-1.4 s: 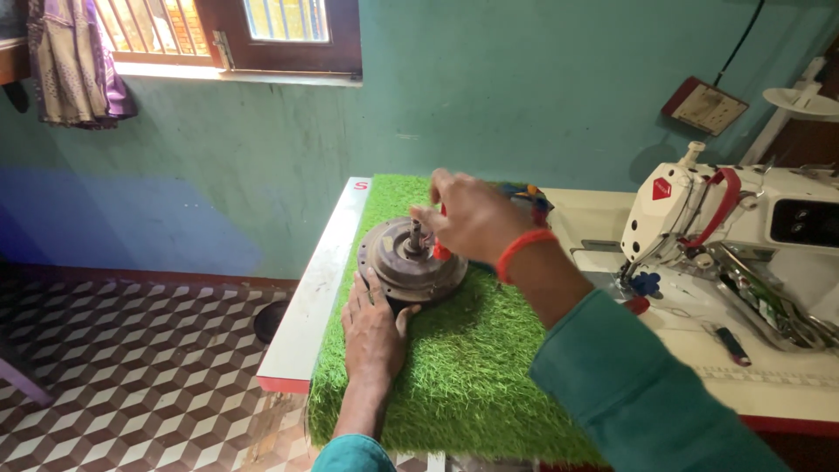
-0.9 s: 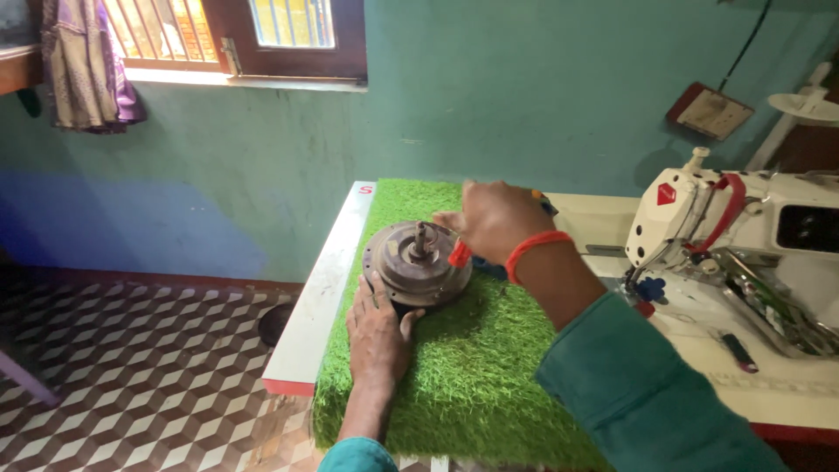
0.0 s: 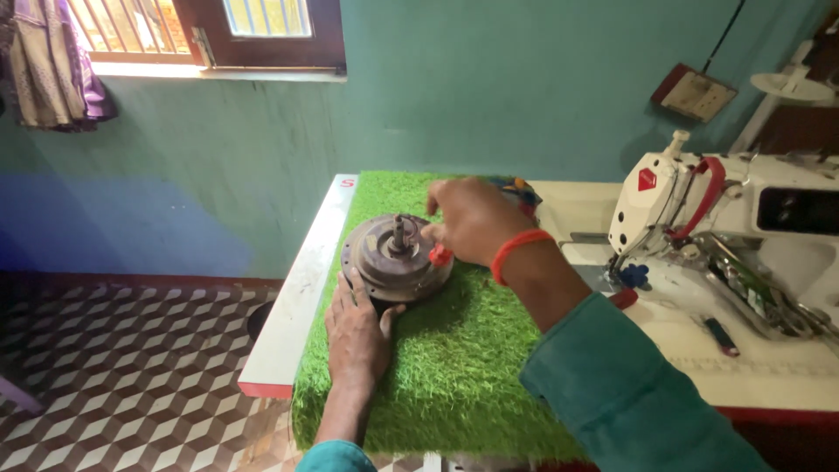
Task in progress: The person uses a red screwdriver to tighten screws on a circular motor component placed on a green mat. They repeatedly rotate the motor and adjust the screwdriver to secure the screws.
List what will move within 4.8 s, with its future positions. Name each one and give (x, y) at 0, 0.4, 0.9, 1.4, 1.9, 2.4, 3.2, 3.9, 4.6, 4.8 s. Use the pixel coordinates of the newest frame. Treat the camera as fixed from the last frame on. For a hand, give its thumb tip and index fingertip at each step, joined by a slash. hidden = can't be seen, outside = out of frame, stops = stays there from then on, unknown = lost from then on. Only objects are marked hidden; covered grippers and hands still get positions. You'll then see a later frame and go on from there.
red-handled screwdriver: (439, 254) (440, 253) (413, 233) (430, 247) (434, 250) (448, 256) (439, 254) (524, 249) (502, 278) (502, 278)
right hand: (424, 235)/(433, 212) (426, 218)/(431, 195) (393, 207)/(396, 193) (415, 223)/(422, 207) (424, 228)/(439, 211) (434, 235)/(439, 214) (426, 231)/(442, 211) (528, 276)/(512, 265) (522, 255)/(525, 236) (524, 251)/(530, 237)

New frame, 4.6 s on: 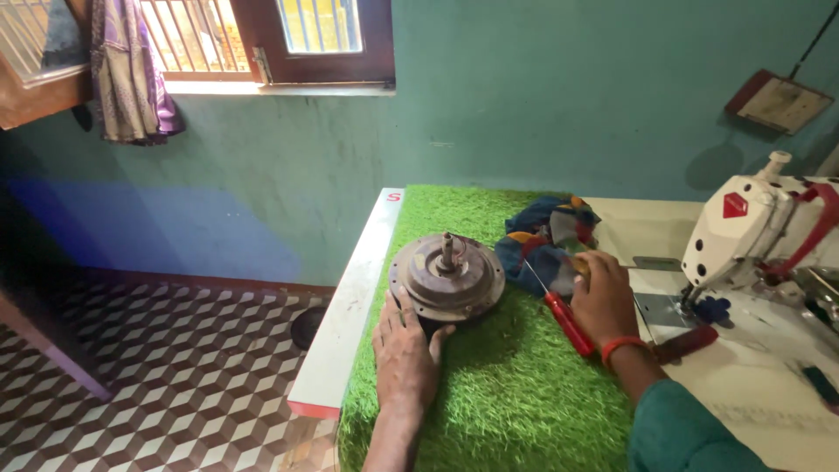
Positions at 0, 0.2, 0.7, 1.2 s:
right hand: (577, 280)/(580, 260) (580, 276)/(587, 262) (462, 314)/(471, 310) (467, 310)/(471, 303)

